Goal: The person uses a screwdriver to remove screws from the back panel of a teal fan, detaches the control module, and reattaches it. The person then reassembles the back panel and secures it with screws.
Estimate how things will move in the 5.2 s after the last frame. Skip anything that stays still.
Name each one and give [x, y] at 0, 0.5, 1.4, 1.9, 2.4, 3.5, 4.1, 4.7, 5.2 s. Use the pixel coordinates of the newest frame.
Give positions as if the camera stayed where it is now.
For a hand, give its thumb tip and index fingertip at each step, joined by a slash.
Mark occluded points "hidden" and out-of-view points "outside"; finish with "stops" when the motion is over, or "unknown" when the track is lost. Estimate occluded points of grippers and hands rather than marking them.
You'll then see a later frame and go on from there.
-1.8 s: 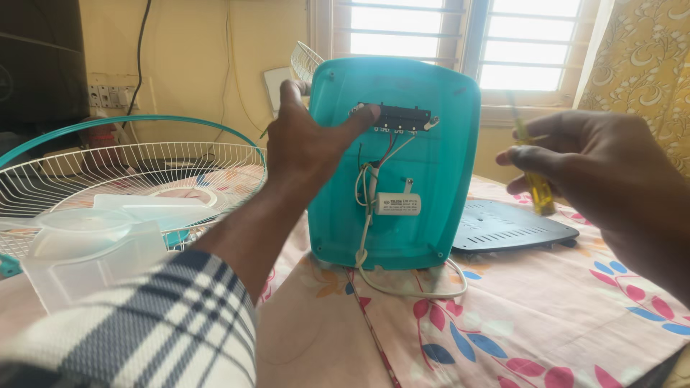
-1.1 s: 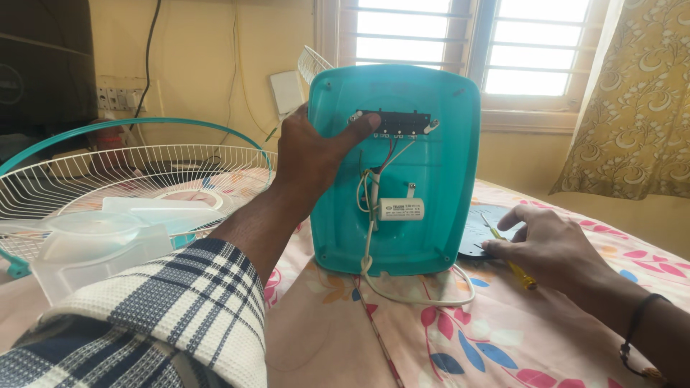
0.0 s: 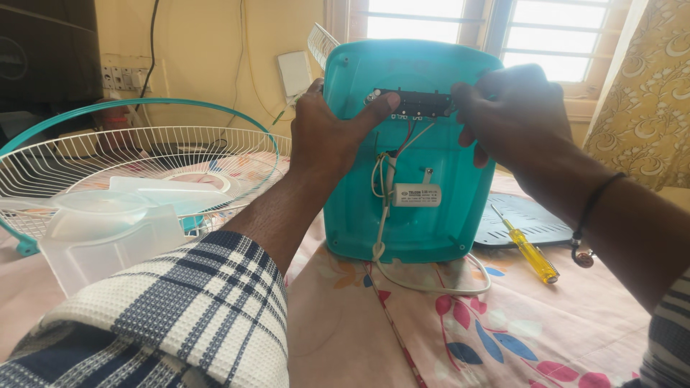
small metal screw: [457, 104] [457, 104] [457, 104] [457, 104] [457, 104] [457, 104] [483, 109] [509, 115] [529, 181]
right hand: [453, 87]/[458, 119] [451, 96]/[453, 112] [448, 120]/[468, 98] [459, 94]/[457, 131] [454, 101]/[462, 120] [472, 81]/[465, 127] [454, 104]/[465, 116] [473, 109]/[474, 110] [540, 188]/[532, 200]

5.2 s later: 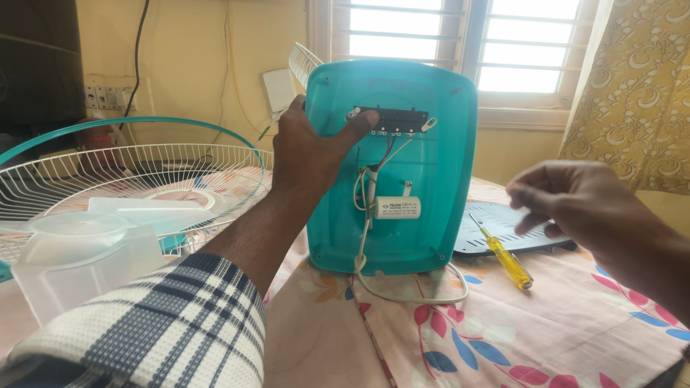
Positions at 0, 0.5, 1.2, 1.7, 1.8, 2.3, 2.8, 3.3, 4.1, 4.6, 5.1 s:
yellow-handled screwdriver: [502, 254] [502, 254] [502, 254] [502, 254] [502, 254] [502, 254] [502, 254] [504, 254] [461, 115] [426, 117] [415, 104]
small metal screw: [510, 190] [541, 241] [536, 254] hidden hidden hidden hidden hidden hidden hidden hidden
left hand: [374, 118]/[339, 109] [373, 118]/[340, 107] [376, 116]/[343, 109] [375, 116]/[340, 109] [375, 114]/[342, 107] [386, 116]/[345, 105] [380, 121]/[338, 112] [370, 124]/[331, 116] [373, 126]/[330, 114] [373, 124]/[326, 111] [365, 122]/[325, 104]
right hand: [520, 197]/[514, 207] [547, 248]/[548, 243] [543, 262]/[544, 256] [534, 258]/[543, 249] [535, 252]/[543, 247] [489, 115]/[491, 117] [479, 117]/[478, 122] [507, 256]/[526, 260] [474, 135]/[468, 133] [439, 128]/[437, 122] [432, 98]/[433, 101]

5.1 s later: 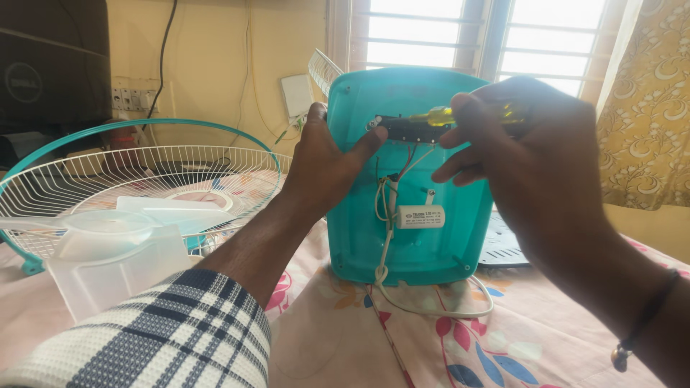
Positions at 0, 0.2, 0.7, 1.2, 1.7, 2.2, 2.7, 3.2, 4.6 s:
yellow-handled screwdriver: [451, 116] [441, 117] [430, 121] [428, 118] [418, 110] [422, 107] [434, 115] [432, 107] [437, 111]
left hand: [384, 130]/[344, 110] [376, 135]/[347, 114] [373, 133]/[348, 115] [375, 135]/[346, 114] [371, 136]/[341, 112] [370, 137]/[344, 114] [388, 132]/[349, 116] [389, 133]/[349, 112] [396, 135]/[358, 109]
right hand: [458, 107]/[457, 111] [448, 113]/[442, 115] [437, 115]/[431, 117] [436, 112]/[434, 117] [418, 113]/[426, 111] [442, 110]/[427, 107] [431, 118]/[435, 120] [423, 94]/[443, 99] [427, 101]/[438, 97]

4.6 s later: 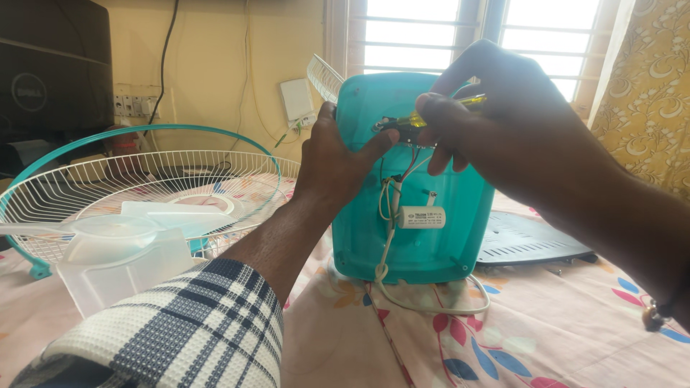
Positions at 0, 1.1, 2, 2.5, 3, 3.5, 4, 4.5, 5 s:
yellow-handled screwdriver: [431, 114] [433, 108] [429, 121] [427, 122] [426, 122] [420, 121] [428, 125] [426, 109] [419, 107]
right hand: [423, 104]/[433, 100] [431, 91]/[437, 103] [429, 132]/[422, 117] [419, 119]/[421, 121] [415, 120]/[425, 107] [407, 131]/[423, 116] [430, 140]/[424, 117] [414, 119]/[410, 106] [411, 92]/[413, 101]

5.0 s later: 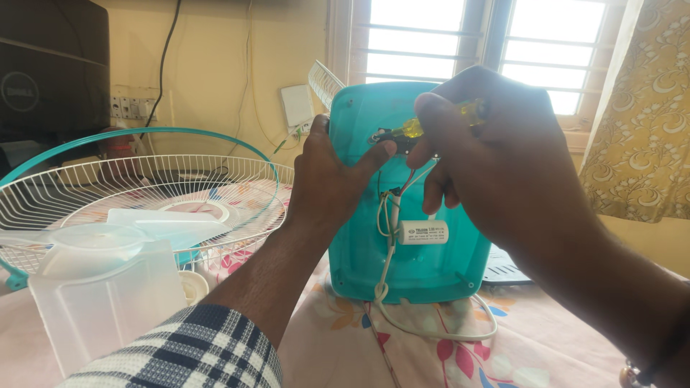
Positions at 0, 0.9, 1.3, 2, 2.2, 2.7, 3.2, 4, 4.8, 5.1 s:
yellow-handled screwdriver: [429, 123] [436, 148] [433, 142] [431, 160] [429, 170] [438, 146] [426, 150] [441, 163] stops
right hand: [421, 107]/[422, 116] [401, 153]/[402, 153] [428, 142]/[431, 140] [407, 159]/[411, 143] [405, 168]/[400, 156] [413, 142]/[416, 154] [401, 159]/[403, 141] [398, 137]/[392, 156] [402, 158]/[429, 160] [414, 143]/[426, 148]

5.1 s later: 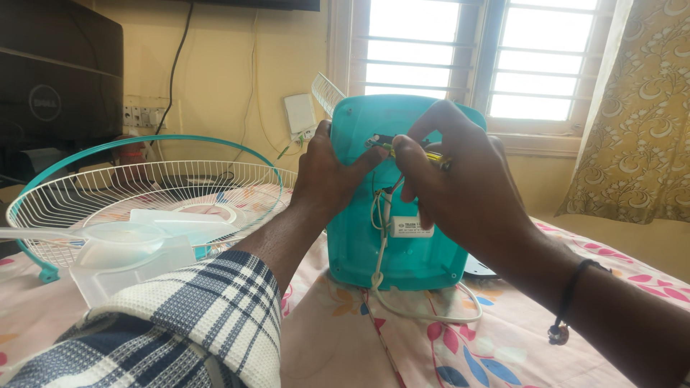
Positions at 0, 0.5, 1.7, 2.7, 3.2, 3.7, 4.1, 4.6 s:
yellow-handled screwdriver: [423, 156] [417, 150] [416, 145] [409, 144] [411, 151] [540, 172] [530, 284] [513, 295]
right hand: [399, 144]/[410, 148] [397, 155]/[404, 154] [385, 141]/[402, 143] [386, 155]/[391, 150] [394, 163]/[388, 151] [558, 180]/[551, 163] [526, 288]/[519, 277] [503, 283]/[504, 285]

